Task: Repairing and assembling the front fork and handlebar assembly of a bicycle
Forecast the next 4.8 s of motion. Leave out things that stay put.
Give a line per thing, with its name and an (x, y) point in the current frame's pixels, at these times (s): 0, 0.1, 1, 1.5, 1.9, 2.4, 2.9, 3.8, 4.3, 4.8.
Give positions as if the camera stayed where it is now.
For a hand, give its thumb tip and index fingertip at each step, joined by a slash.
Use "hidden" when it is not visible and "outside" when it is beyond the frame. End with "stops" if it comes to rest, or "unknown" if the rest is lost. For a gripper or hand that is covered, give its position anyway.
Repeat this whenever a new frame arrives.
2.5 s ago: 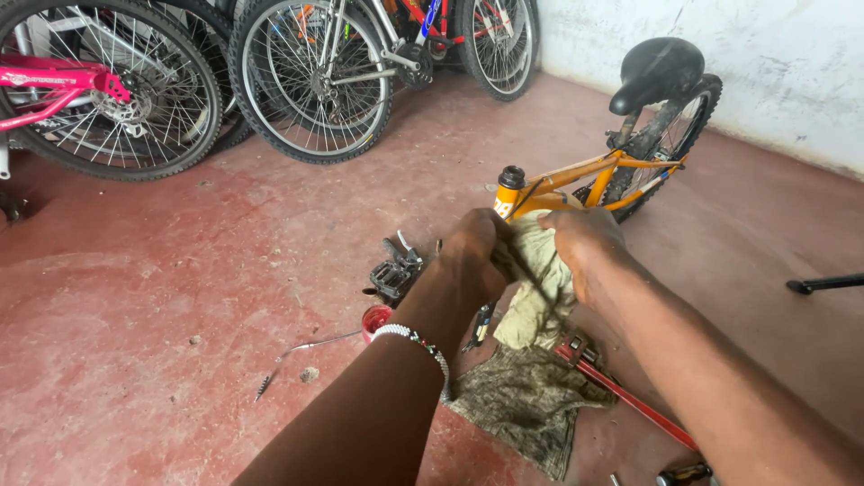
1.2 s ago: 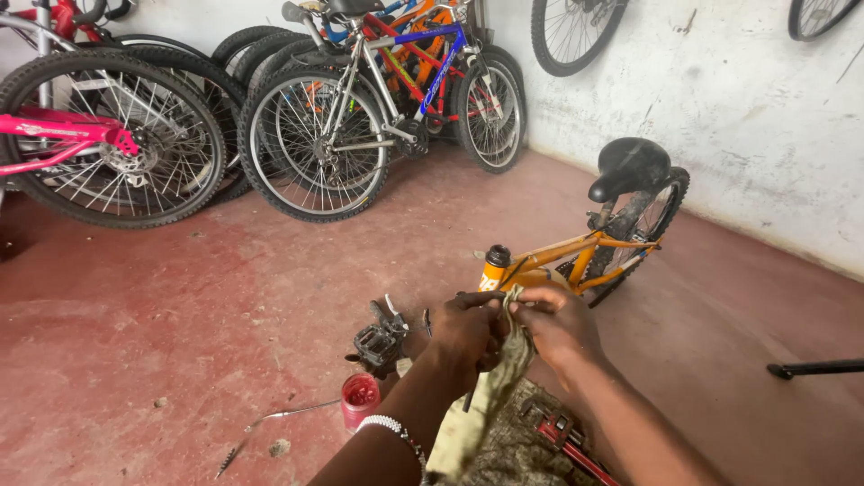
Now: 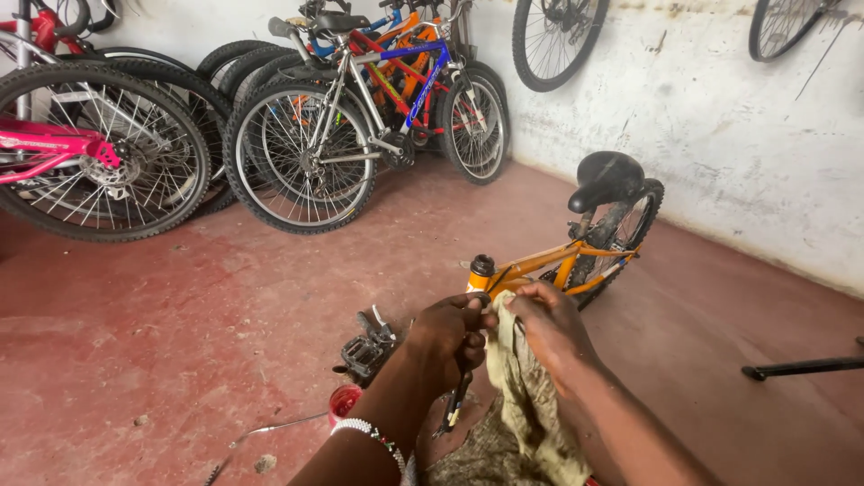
stained pale yellow rag: (527, 392) (521, 384) (490, 388) (498, 395) (467, 419) (504, 376) (514, 400) (522, 380) (505, 377) (509, 355)
thin dark metal rod: (466, 371) (467, 374) (470, 385) (478, 378) (485, 371) (476, 374) hidden hidden hidden (478, 354)
left hand: (473, 302)/(477, 300) (475, 302)/(477, 299) (477, 308)/(482, 295) (471, 299)/(480, 301) (492, 297)/(497, 283) (482, 298)/(496, 284) (496, 305)/(504, 299) (486, 299)/(487, 297) (482, 296)/(496, 298) (481, 295)/(493, 298)
right hand: (507, 305)/(509, 306) (498, 306)/(504, 302) (485, 305)/(492, 298) (487, 303)/(490, 293) (513, 310)/(510, 302) (507, 307)/(510, 286) (491, 304)/(490, 293) (508, 307)/(504, 295) (526, 303)/(520, 292) (543, 296)/(523, 302)

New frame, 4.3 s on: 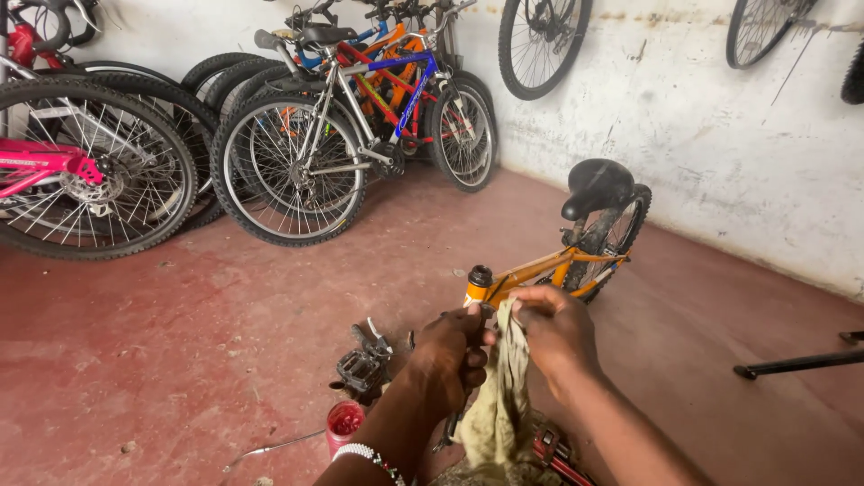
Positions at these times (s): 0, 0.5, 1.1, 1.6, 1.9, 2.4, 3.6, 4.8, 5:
stained pale yellow rag: (499, 389) (503, 365) (520, 409) (529, 387) (520, 401) (500, 337) (488, 344) (502, 343) (491, 347)
thin dark metal rod: hidden (472, 366) (488, 350) (508, 334) (494, 332) hidden (472, 287) (506, 339) hidden
left hand: (474, 307)/(488, 308) (473, 306)/(485, 309) (490, 338)/(505, 350) (506, 325)/(504, 368) (496, 323)/(495, 368) (510, 345)/(503, 377) (467, 327)/(480, 297) (446, 275)/(461, 277) (465, 281)/(470, 285)
right hand: (518, 312)/(512, 302) (535, 305)/(516, 312) (517, 304)/(508, 311) (524, 295)/(510, 303) (513, 292)/(500, 310) (529, 286)/(535, 307) (503, 290)/(492, 308) (480, 280)/(483, 275) (474, 288)/(474, 295)

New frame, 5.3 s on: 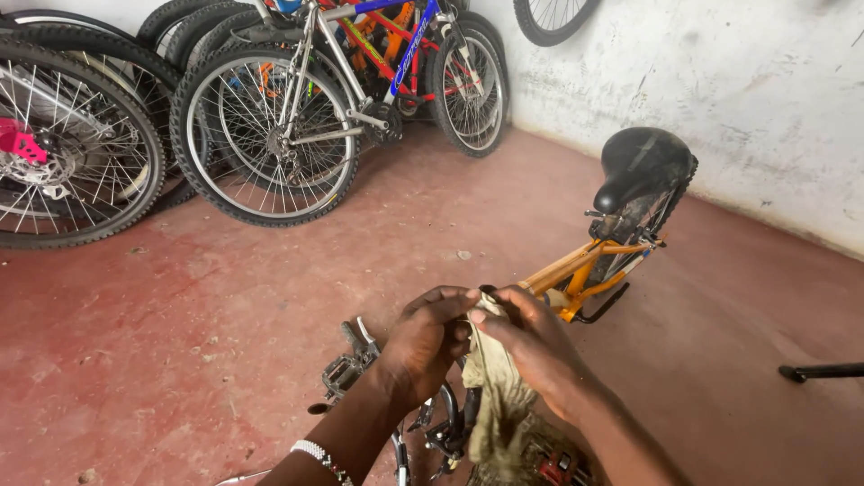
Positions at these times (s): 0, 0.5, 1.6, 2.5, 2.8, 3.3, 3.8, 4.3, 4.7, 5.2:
stained pale yellow rag: (497, 385) (511, 346) (489, 398) (489, 396) (487, 397) (486, 394) (485, 393) (482, 392) (475, 379) (484, 379)
thin dark metal rod: hidden hidden (508, 305) (506, 310) (494, 309) (520, 302) (523, 302) (520, 307) (496, 391) (528, 300)
small dark bearing ring: hidden hidden hidden (475, 298) (477, 299) (481, 298) (485, 297) (489, 297) (497, 307) (495, 304)
left hand: (472, 295)/(474, 300) (476, 291)/(472, 307) (474, 286)/(475, 289) (465, 281)/(479, 292) (470, 280)/(473, 301) (473, 287)/(480, 300) (474, 286)/(487, 296) (479, 299)/(484, 289) (487, 314)/(498, 299) (481, 295)/(501, 297)
right hand: (478, 313)/(476, 312) (580, 281)/(566, 281) (483, 302)/(480, 294) (492, 309)/(489, 290) (489, 313)/(480, 301) (483, 311)/(482, 303) (486, 304)/(489, 301) (494, 310)/(490, 316) (513, 312)/(510, 313) (483, 302)/(495, 282)

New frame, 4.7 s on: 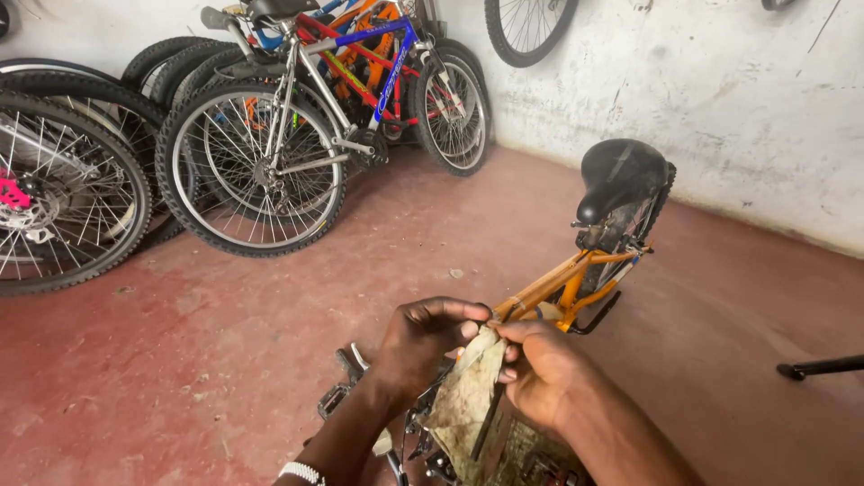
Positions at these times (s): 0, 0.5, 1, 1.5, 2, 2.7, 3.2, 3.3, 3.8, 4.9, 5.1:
stained pale yellow rag: (468, 398) (476, 398) (486, 378) (488, 381) (483, 387) (472, 398) (481, 395) (482, 391) (483, 397) (476, 405) (471, 404)
thin dark metal rod: (490, 409) (514, 315) (517, 303) (526, 377) (524, 313) (494, 316) (525, 305) (531, 302) (523, 316) (506, 325) (503, 327)
small dark bearing ring: (486, 324) (483, 320) (480, 317) (477, 313) (467, 299) (468, 302) (479, 298) (480, 294) (482, 307) (481, 312) (485, 315)
left hand: (476, 332)/(486, 316) (468, 313)/(488, 314) (466, 305)/(488, 307) (453, 295)/(468, 295) (450, 294)/(466, 298) (458, 290)/(475, 307) (469, 293)/(482, 293) (468, 296)/(481, 291) (470, 301)/(484, 307) (471, 308)/(482, 322) (480, 314)/(490, 317)
right hand: (502, 327)/(499, 329) (471, 320)/(482, 299) (496, 287)/(492, 291) (507, 293)/(494, 287) (485, 310)/(487, 301) (484, 320)/(475, 309) (489, 312)/(490, 300) (488, 314)/(485, 304) (495, 320)/(494, 306) (493, 343)/(487, 326) (493, 335)/(493, 347)

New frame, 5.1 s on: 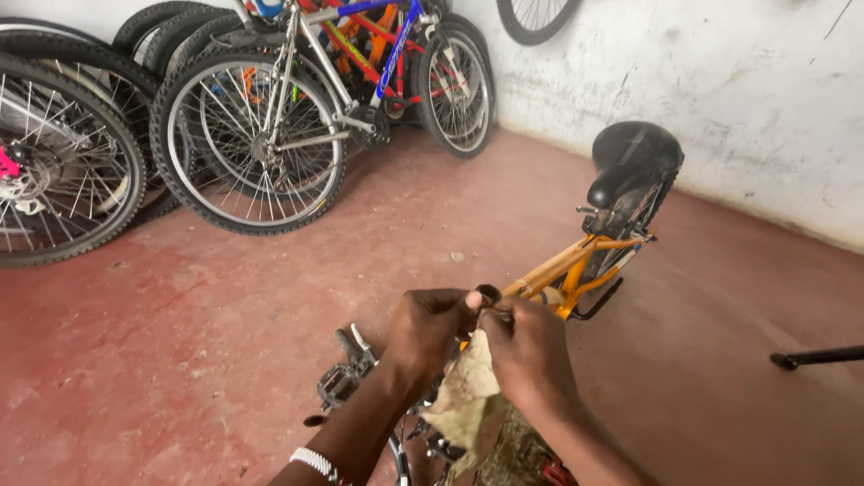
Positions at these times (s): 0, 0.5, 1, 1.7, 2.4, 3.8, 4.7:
thin dark metal rod: (502, 315) (512, 311) (501, 315) (520, 316) (515, 309) (516, 315) hidden
left hand: (479, 301)/(488, 304) (468, 284)/(475, 287) (469, 297)/(478, 300) (472, 285)/(480, 290) (473, 310)/(481, 288) (482, 303)/(490, 300) (478, 295)/(478, 301)
right hand: (491, 322)/(490, 335) (487, 309)/(489, 310) (485, 318)/(488, 317) (488, 308)/(486, 310) (493, 308)/(491, 322) (499, 313)/(495, 330) (489, 304)/(485, 310)

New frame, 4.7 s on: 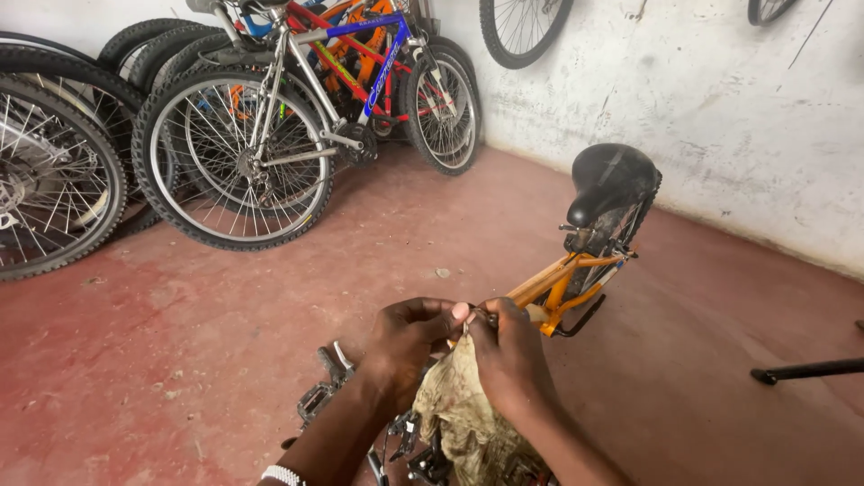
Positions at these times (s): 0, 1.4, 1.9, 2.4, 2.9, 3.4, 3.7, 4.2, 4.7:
thin dark metal rod: hidden (510, 384) (507, 373) (511, 358) (507, 375) (508, 324) (504, 322) (504, 329) (491, 330)
small dark bearing ring: (474, 313) (456, 309) (459, 309) (457, 308) (462, 311) (458, 312) (456, 307) (462, 313) (454, 306)
left hand: (462, 310)/(462, 316) (456, 323)/(462, 291) (461, 325)/(470, 297) (453, 312)/(460, 308) (455, 314)/(461, 313) (439, 311)/(445, 283) (453, 325)/(456, 302) (460, 319)/(466, 303) (448, 291)/(460, 303)
right hand: (473, 319)/(469, 325) (474, 312)/(471, 306) (476, 315)/(473, 298) (466, 319)/(464, 301) (470, 317)/(462, 324) (474, 320)/(472, 315) (469, 324)/(468, 314) (470, 324)/(468, 315) (462, 325)/(457, 312)

